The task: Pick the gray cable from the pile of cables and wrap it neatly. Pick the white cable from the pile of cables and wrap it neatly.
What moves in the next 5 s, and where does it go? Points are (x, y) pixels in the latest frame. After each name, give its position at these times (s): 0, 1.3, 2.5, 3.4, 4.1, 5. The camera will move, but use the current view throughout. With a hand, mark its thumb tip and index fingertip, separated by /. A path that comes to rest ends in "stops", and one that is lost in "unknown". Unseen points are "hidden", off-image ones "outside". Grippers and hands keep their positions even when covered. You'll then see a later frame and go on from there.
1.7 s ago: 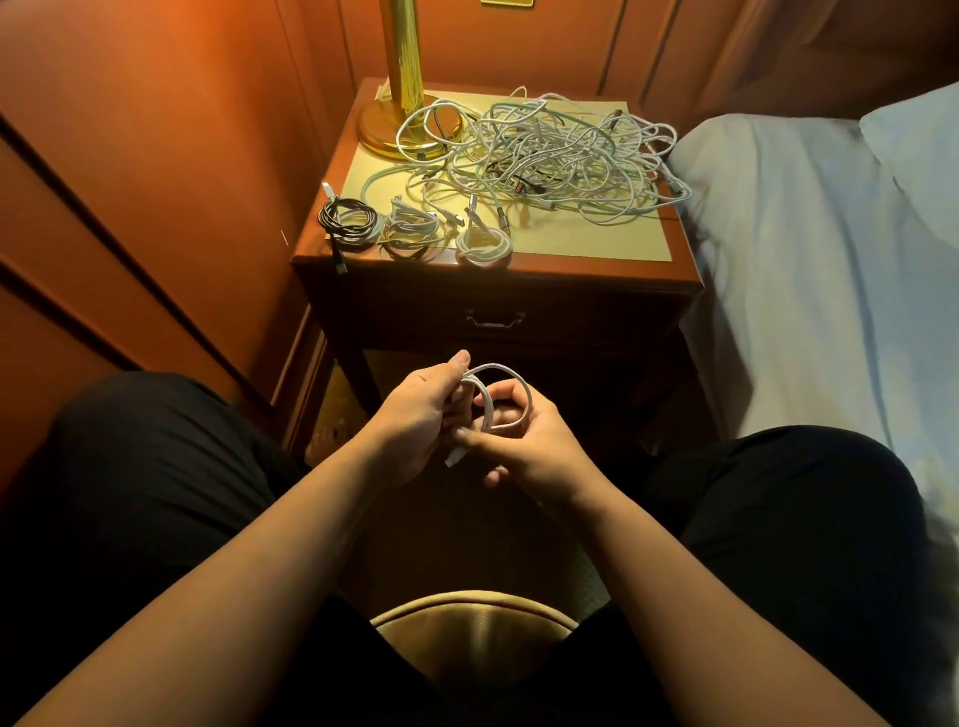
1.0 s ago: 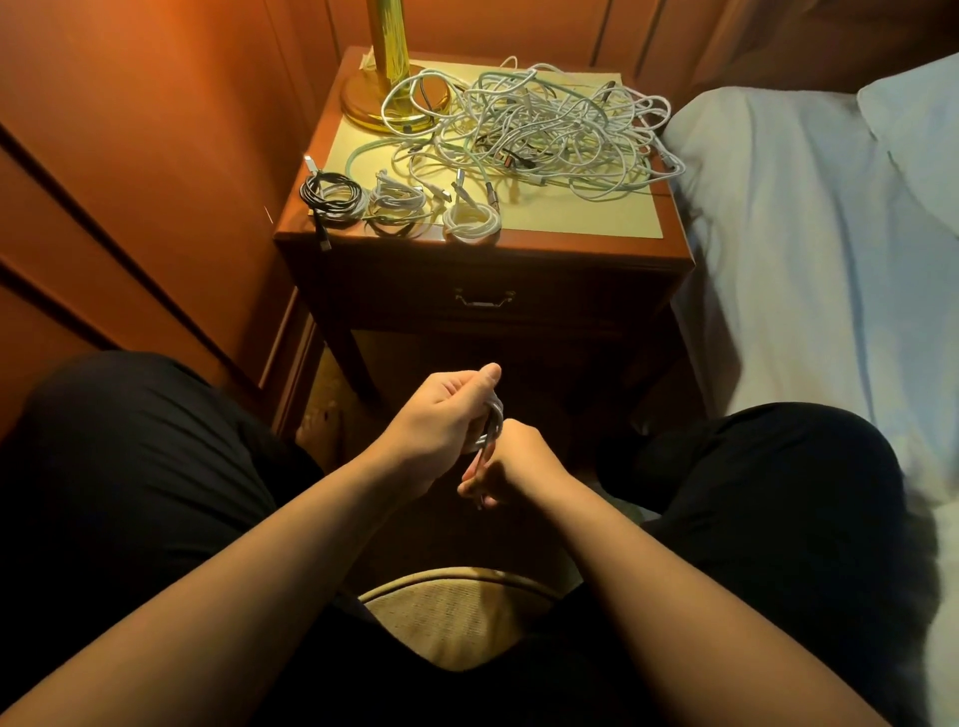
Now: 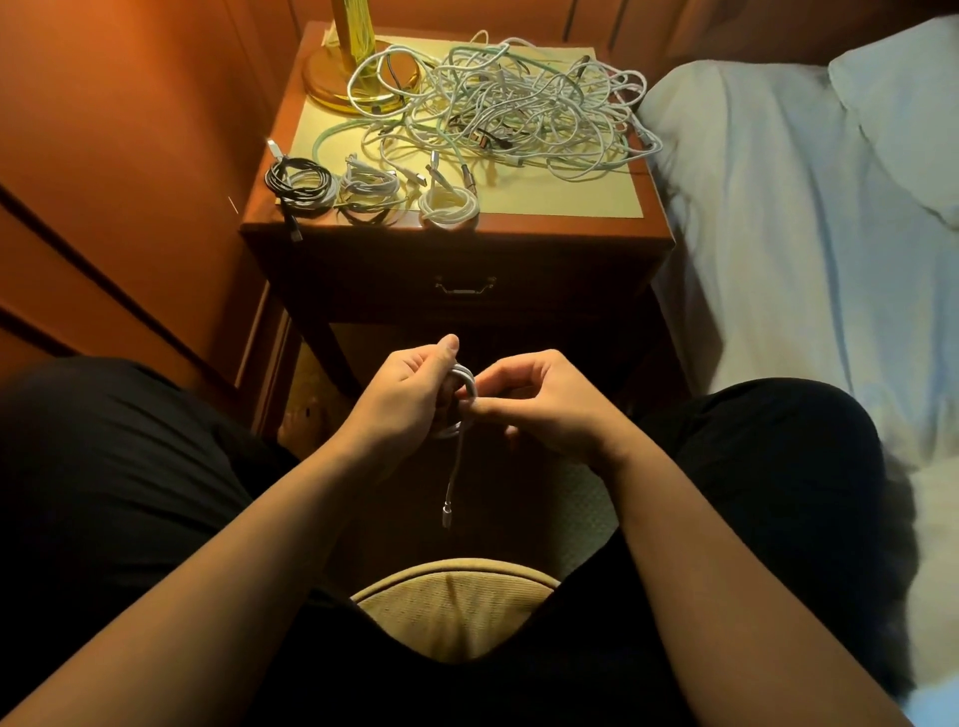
gray cable: (460, 405) (469, 369) (495, 388) (496, 284) (445, 181) (448, 185)
left hand: (453, 336)/(471, 394) (466, 398)/(458, 363) (499, 396)/(484, 435) (481, 265)/(453, 282) (439, 167)/(418, 155) (475, 89)/(478, 86)
right hand: (469, 406)/(464, 399) (500, 350)/(502, 371) (504, 342)/(491, 375) (524, 233)/(522, 282) (464, 175)/(467, 180) (521, 103)/(516, 95)

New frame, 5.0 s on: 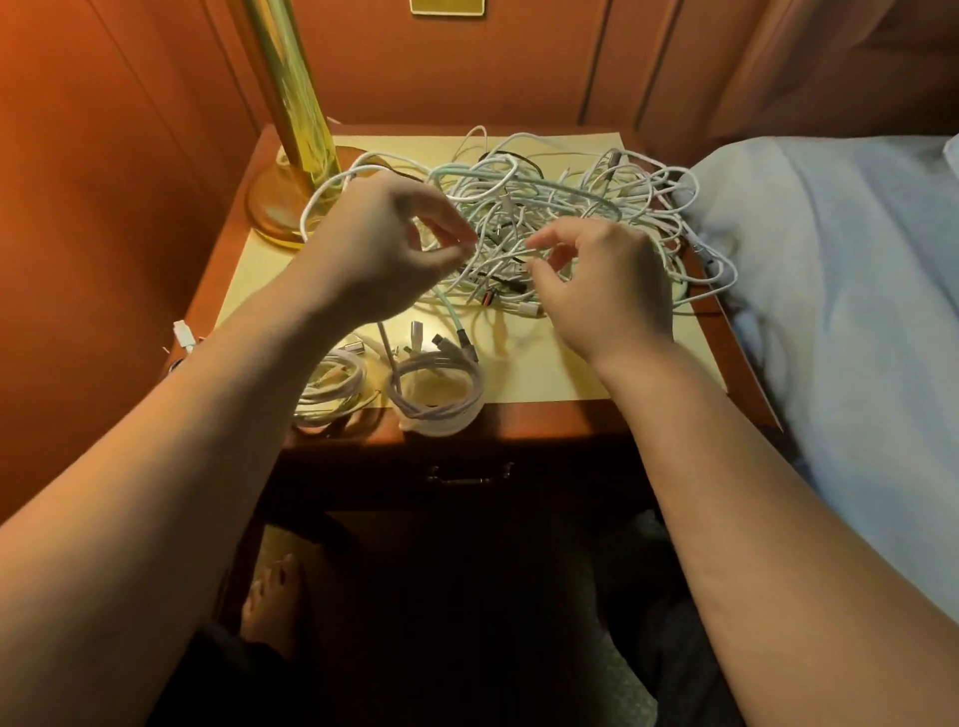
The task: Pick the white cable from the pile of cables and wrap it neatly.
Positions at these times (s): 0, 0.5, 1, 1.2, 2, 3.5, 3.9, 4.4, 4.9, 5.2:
white cable: hidden (474, 220) (519, 188) (509, 192) (468, 118) (397, 124) (484, 157) (503, 171) (370, 105) (429, 175)
left hand: (470, 243)/(475, 234) (471, 226)/(466, 222) (455, 226)/(447, 224) (503, 223)/(490, 207) (432, 148)/(439, 162) (409, 134)/(404, 150) (519, 228)/(499, 207) (497, 211)/(494, 208) (400, 112)/(398, 126) (481, 209)/(463, 189)
right hand: (539, 247)/(530, 233) (484, 214)/(483, 198) (556, 177)/(568, 174) (523, 185)/(534, 183) (524, 168)/(528, 181) (488, 220)/(501, 223) (489, 227)/(503, 220) (476, 237)/(499, 236) (474, 231)/(495, 242) (478, 225)/(496, 227)

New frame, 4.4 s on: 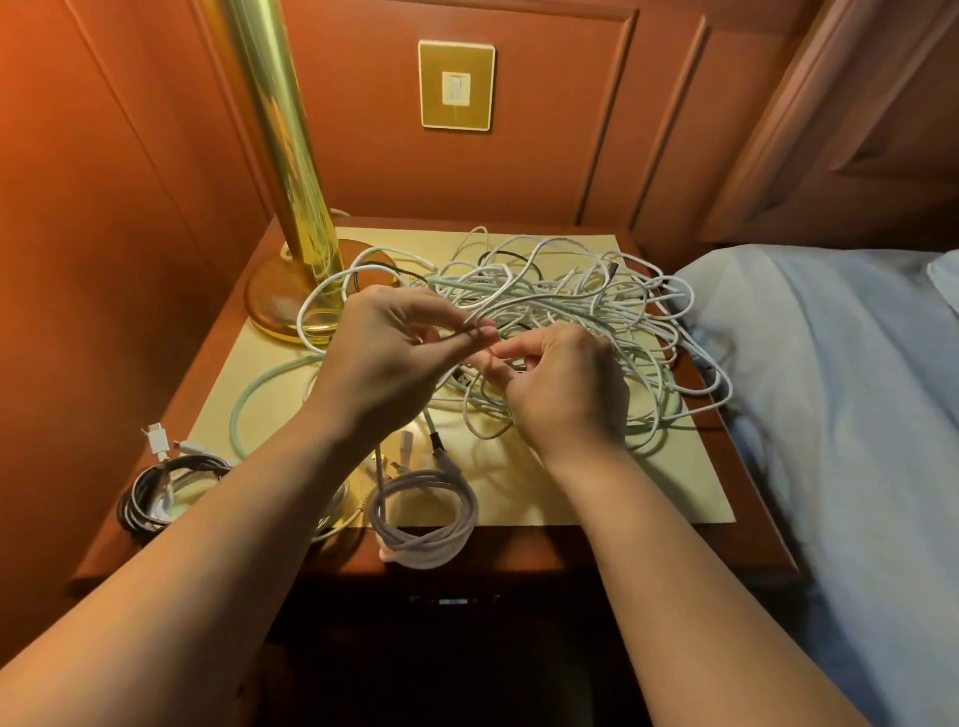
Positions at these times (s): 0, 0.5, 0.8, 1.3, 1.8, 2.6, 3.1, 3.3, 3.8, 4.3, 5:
white cable: (502, 289) (373, 230) (428, 288) (474, 312) (311, 186) (465, 298) (328, 214) (333, 217) (287, 216) (280, 210) (349, 177)
left hand: (494, 332)/(491, 327) (402, 239)/(399, 247) (478, 328)/(461, 305) (466, 320)/(470, 320) (297, 177)/(294, 187) (493, 326)/(487, 323) (376, 224)/(373, 230) (390, 231)/(391, 242) (312, 192)/(310, 269) (346, 199)/(320, 267) (416, 213)/(414, 221)
right hand: (472, 347)/(496, 344) (471, 342)/(492, 349) (475, 336)/(494, 336) (472, 343)/(495, 349) (483, 352)/(507, 358) (478, 345)/(491, 339) (490, 366)/(505, 366) (489, 359)/(503, 359) (455, 401)/(470, 300) (490, 331)/(503, 282) (503, 303)/(525, 283)

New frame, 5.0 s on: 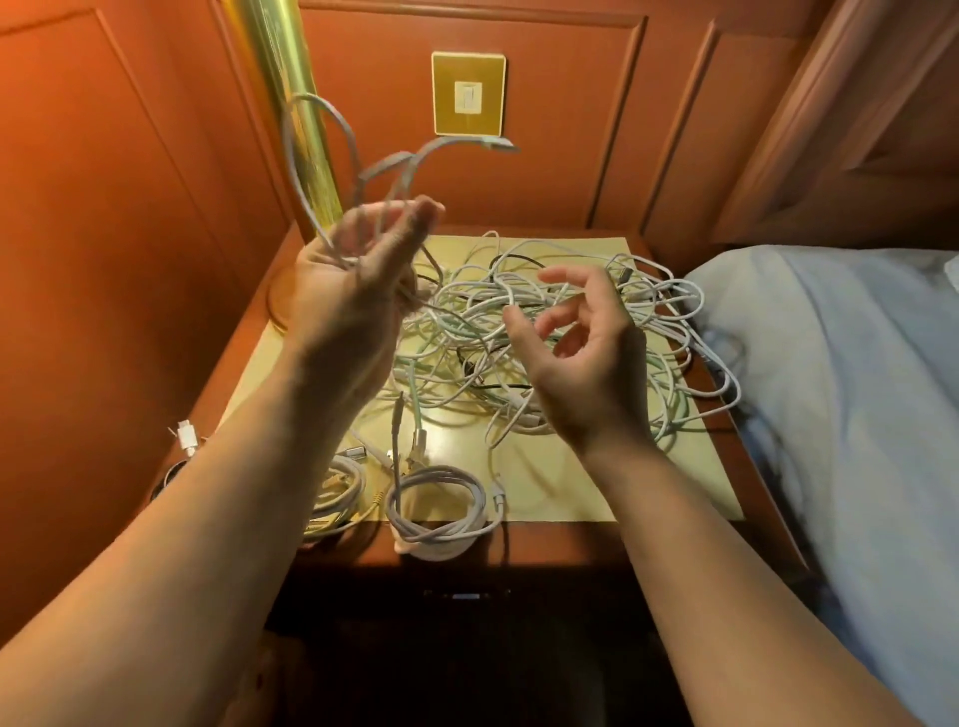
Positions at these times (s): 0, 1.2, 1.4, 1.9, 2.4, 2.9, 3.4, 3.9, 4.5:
white cable: (367, 187) outside outside outside outside outside outside outside outside
left hand: (429, 220)/(428, 227) outside outside outside outside (367, 646)/(447, 610) (378, 671)/outside outside/(501, 683) outside
right hand: (513, 305)/(535, 285) (842, 723)/(765, 716) outside outside outside outside outside outside outside

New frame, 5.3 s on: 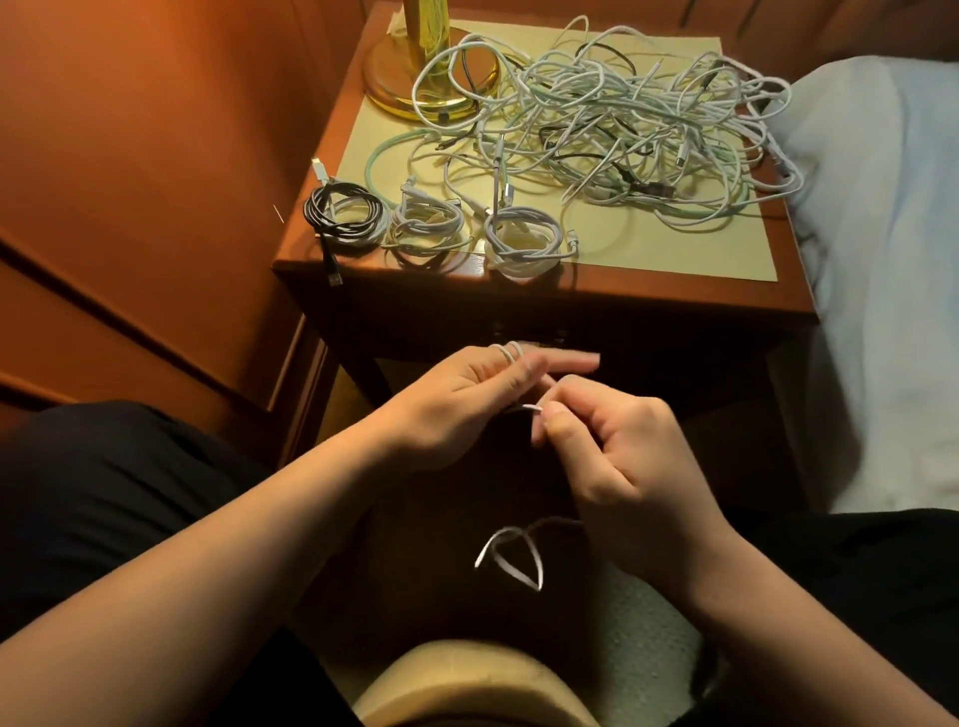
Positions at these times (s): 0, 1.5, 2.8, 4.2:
white cable: (527, 405) (533, 405) (516, 369) (520, 421)
left hand: (538, 352)/(579, 372) (555, 362)/(518, 441) (534, 336)/(523, 416) (527, 359)/(527, 370)
right hand: (548, 402)/(541, 443) (556, 366)/(560, 403) (549, 364)/(550, 402) (534, 387)/(535, 407)

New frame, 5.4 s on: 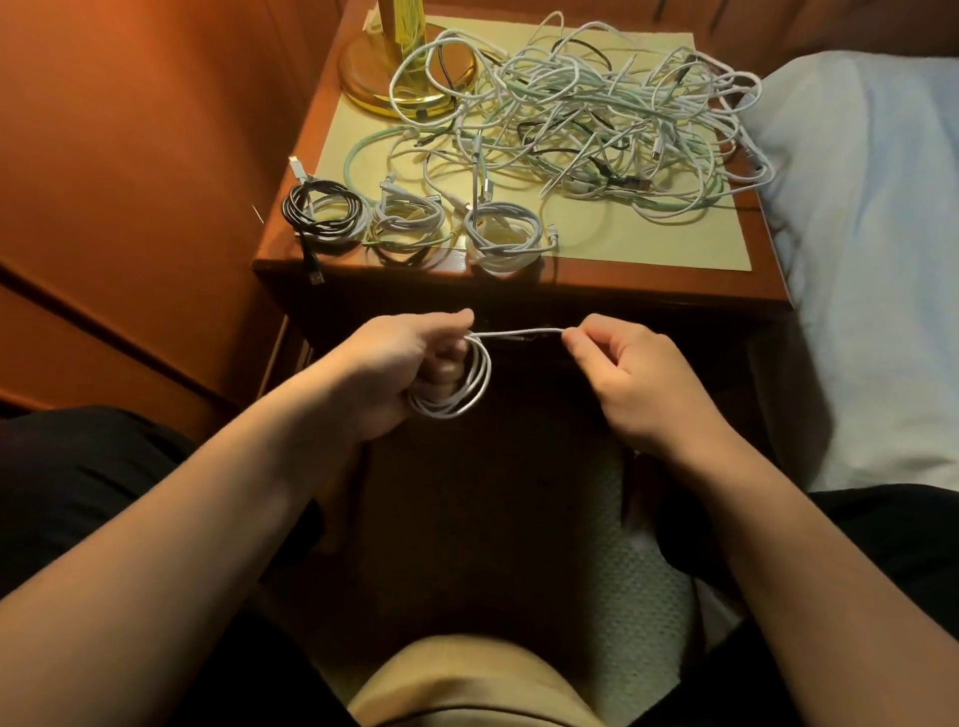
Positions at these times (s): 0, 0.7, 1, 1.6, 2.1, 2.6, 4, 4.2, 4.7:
white cable: (457, 375) (488, 362) (507, 387) (494, 404) (483, 394) (483, 383) (481, 395) (481, 410) (473, 425)
left hand: (470, 317)/(452, 350) (492, 324)/(501, 362) (514, 344)/(498, 399) (530, 334)/(530, 398) (500, 319)/(505, 384) (504, 310)/(505, 373) (499, 327)/(490, 392) (509, 344)/(497, 403) (504, 354)/(476, 415)
right hand: (568, 331)/(581, 374) (494, 407)/(511, 426) (500, 403)/(511, 404) (507, 379)/(504, 406) (491, 368)/(489, 404) (496, 357)/(472, 380) (519, 382)/(469, 396) (488, 408)/(470, 437) (476, 475)/(477, 447)

